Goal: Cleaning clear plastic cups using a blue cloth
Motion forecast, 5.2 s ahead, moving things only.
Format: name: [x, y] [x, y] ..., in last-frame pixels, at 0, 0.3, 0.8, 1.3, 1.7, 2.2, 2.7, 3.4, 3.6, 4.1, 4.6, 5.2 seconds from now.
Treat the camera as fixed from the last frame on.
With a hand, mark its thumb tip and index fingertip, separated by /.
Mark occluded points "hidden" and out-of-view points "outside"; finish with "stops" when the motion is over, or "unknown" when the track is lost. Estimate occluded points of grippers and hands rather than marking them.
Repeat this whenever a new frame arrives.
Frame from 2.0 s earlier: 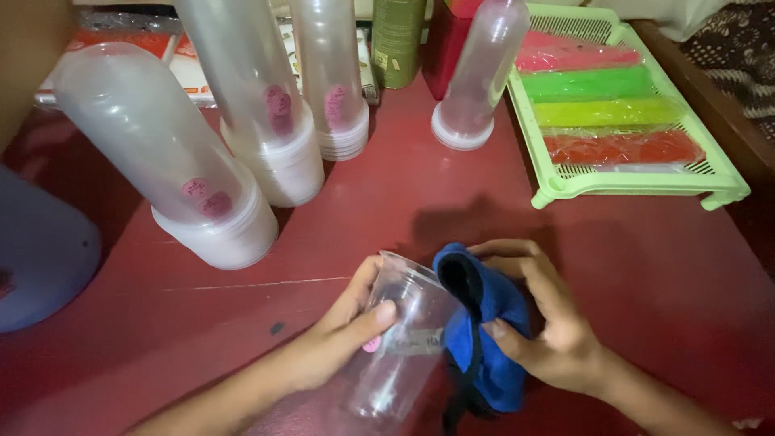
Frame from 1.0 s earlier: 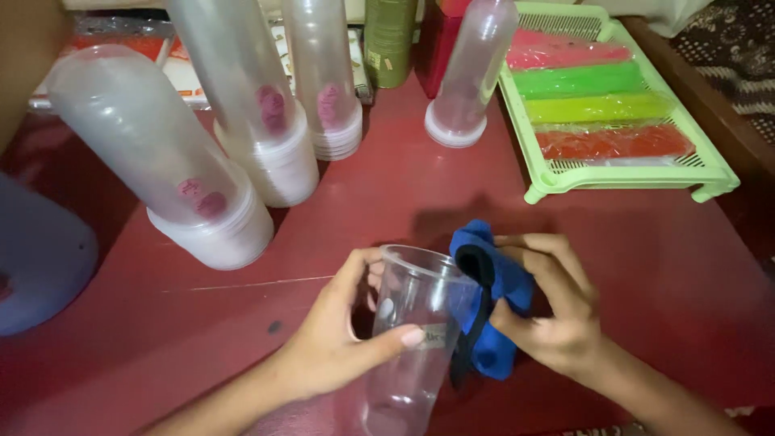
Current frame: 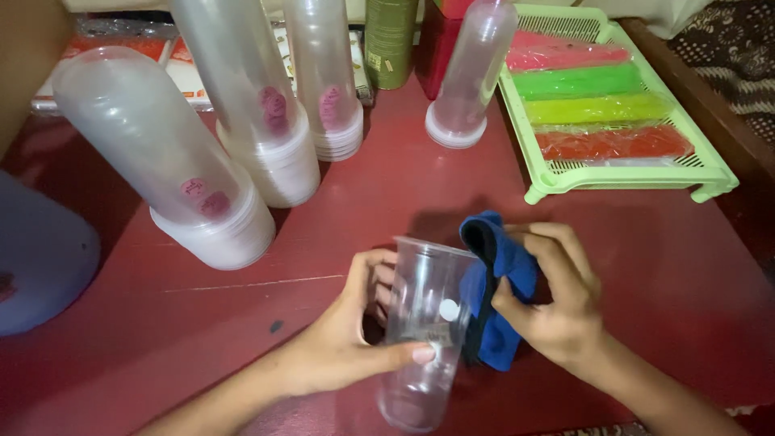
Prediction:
blue cloth: [496, 288] [493, 296] [480, 320] [485, 312] [493, 291] [493, 299] [489, 301] [427, 329] [424, 338] [425, 342] [417, 345] [423, 348]
clear plastic cup with pink sticker: [425, 333] [405, 318] [399, 345] [397, 335] [411, 304] [393, 295] [391, 298] [364, 253] [372, 259] [361, 254] [363, 255] [368, 253]
left hand: [429, 352]/[407, 267] [401, 312]/[418, 255] [402, 317]/[421, 292] [378, 272]/[402, 249] [417, 337]/[400, 246] [370, 273]/[410, 267] [377, 274]/[409, 260] [338, 233]/[348, 232] [344, 240]/[354, 237] [331, 240]/[340, 233] [331, 233]/[347, 236] [334, 244]/[343, 221]
right hand: [505, 275]/[510, 237] [498, 285]/[506, 238] [482, 313]/[478, 262] [490, 298]/[488, 258] [499, 276]/[512, 236] [505, 280]/[507, 242] [498, 280]/[501, 246] [419, 372]/[405, 360] [391, 381]/[375, 379] [416, 386]/[392, 369] [411, 379]/[390, 370] [410, 387]/[393, 382]

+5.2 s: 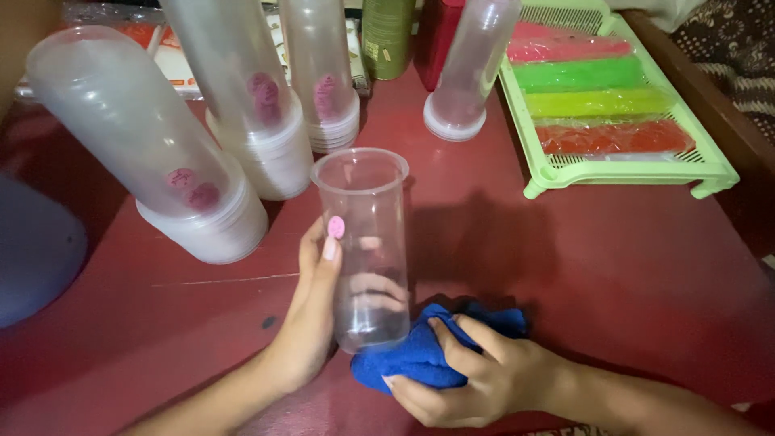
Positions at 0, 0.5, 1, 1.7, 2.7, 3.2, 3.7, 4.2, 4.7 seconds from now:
blue cloth: [424, 348] [436, 299] [430, 301] [432, 298] [455, 317] [454, 317] [457, 318] stops
clear plastic cup with pink sticker: [367, 249] [356, 235] [346, 225] [346, 226] [442, 271] [464, 256] [468, 256] [461, 243] [461, 224]
left hand: [332, 240]/[342, 216] [319, 225]/[338, 213] [311, 213]/[326, 212] [313, 217]/[326, 209] [389, 296]/[426, 257] [416, 319]/[420, 263] [422, 329]/[413, 282] [422, 335]/[438, 271] [418, 336]/[421, 252]
right hand: [409, 386]/[393, 382] [448, 328]/[425, 303] [449, 370]/[410, 308] [470, 329]/[426, 286] [461, 323]/[442, 245] [464, 321]/[470, 241] [452, 330]/[473, 233] [522, 261]/[474, 200] [474, 287]/[511, 209]

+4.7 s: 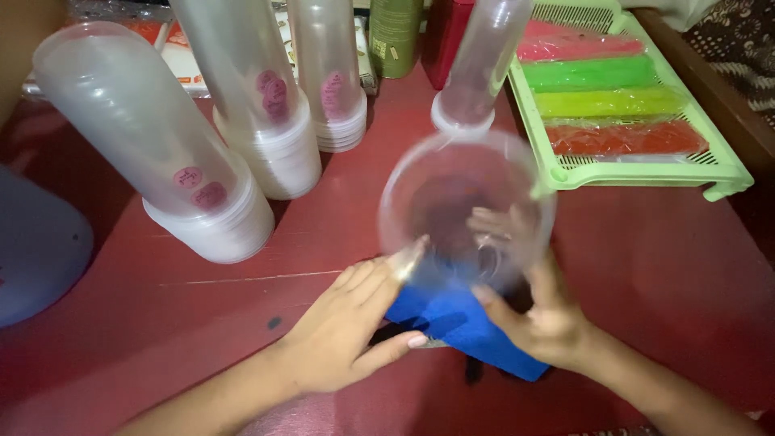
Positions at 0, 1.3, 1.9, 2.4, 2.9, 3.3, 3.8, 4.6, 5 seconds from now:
blue cloth: [466, 321] [472, 316] [458, 324] [448, 327] [438, 326] [437, 322] [440, 338] [491, 318] [491, 318]
clear plastic cup with pink sticker: [466, 224] [540, 209] [488, 161] [404, 94] [329, 36] [328, 52] [321, 43] hidden hidden
short stack of clear plastic cups: [482, 67] [482, 67] [482, 67] [482, 67] [482, 67] [482, 67] [466, 66] [398, 187] [430, 191]
left hand: [422, 338]/[425, 252] [429, 345]/[454, 301] [425, 354]/[444, 290] [414, 353]/[437, 294] [410, 352]/[435, 292] [413, 352]/[436, 291] [406, 348]/[430, 281] [336, 210]/[305, 173] [299, 205]/[377, 199]
right hand: [478, 289]/[518, 209] [492, 281]/[507, 180] [525, 218]/[549, 152] unknown

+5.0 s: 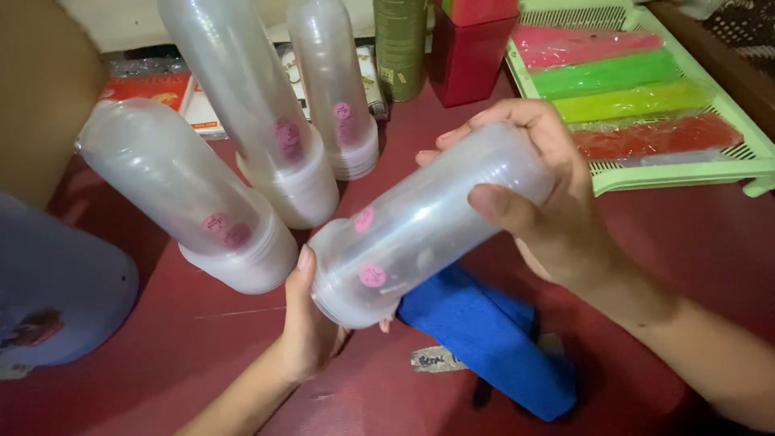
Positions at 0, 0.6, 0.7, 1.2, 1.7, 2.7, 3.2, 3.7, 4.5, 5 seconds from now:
clear plastic cup with pink sticker: hidden hidden [469, 275] [551, 173] [615, 94] [472, 209] [472, 209] [472, 209] [472, 209] [428, 253]
short stack of clear plastic cups: [430, 225] [454, 264] [449, 281] [434, 306] [361, 205] [553, 81] [519, 71] [489, 74] stops
left hand: [307, 248]/[384, 232] [336, 254]/[431, 294] [336, 261]/[434, 318] [333, 253]/[406, 320] [278, 223]/[363, 233] [361, 370]/[321, 213] [373, 342]/[326, 215] [377, 331]/[339, 217] [378, 303]/[342, 212] [372, 310]/[378, 232]
right hand: [476, 197]/[477, 128] [498, 295]/[482, 173] [517, 325]/[498, 185] unknown

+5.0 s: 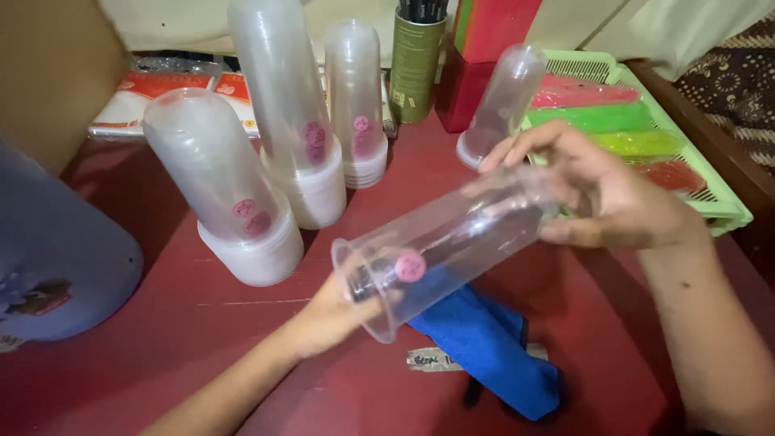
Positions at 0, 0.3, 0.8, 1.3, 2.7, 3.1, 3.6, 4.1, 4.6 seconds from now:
blue cloth: [484, 343] [484, 343] [489, 357] [450, 311] [415, 365] [427, 349] [439, 327] [448, 321] [419, 372]
clear plastic cup with pink sticker: [446, 248] [411, 255] [361, 255] [361, 264] [389, 303] [389, 319] [385, 328] [392, 329] [384, 325]
left hand: [388, 299]/[394, 233] [353, 269]/[412, 248] [347, 244]/[376, 222] [331, 227]/[369, 230] [362, 255]/[396, 262] [382, 280]/[420, 279] [381, 280]/[415, 278] [388, 277]/[424, 277] [374, 259]/[411, 281]
right hand: [541, 220]/[514, 157] [496, 202]/[458, 176] [439, 396]/[403, 317] [473, 357]/[438, 303] [419, 378]/[386, 382] [434, 365]/[410, 359] [453, 346]/[423, 332] [473, 344]/[436, 322] [425, 400]/[398, 384]

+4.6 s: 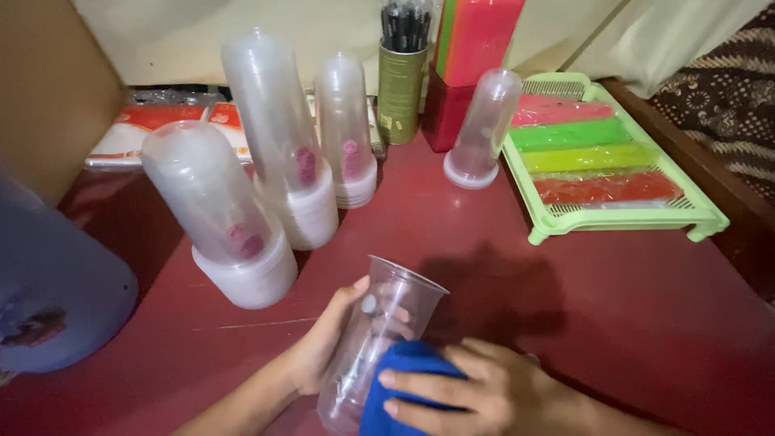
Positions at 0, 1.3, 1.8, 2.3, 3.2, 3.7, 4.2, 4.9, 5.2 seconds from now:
blue cloth: [412, 388] [405, 406] [406, 399] [416, 391] [433, 340] [426, 357] [434, 367] [435, 356] [434, 375]
clear plastic cup with pink sticker: [378, 343] [368, 346] [383, 349] [377, 354] [384, 355] [375, 344] [383, 358] [386, 346] [381, 354]
left hand: [366, 278]/[403, 299] [348, 268]/[402, 288] [378, 290]/[402, 302] [365, 277]/[412, 309] [357, 277]/[405, 294] [357, 273]/[409, 294] [379, 311]/[403, 298] [359, 276]/[407, 289] [376, 307]/[417, 284]
right hand: [419, 416]/[392, 402] outside outside/[384, 427] [428, 402]/[399, 393] [439, 357]/[419, 336] [442, 368]/[412, 357] [433, 376]/[419, 364] [439, 386]/[423, 358] [440, 392]/[423, 376]

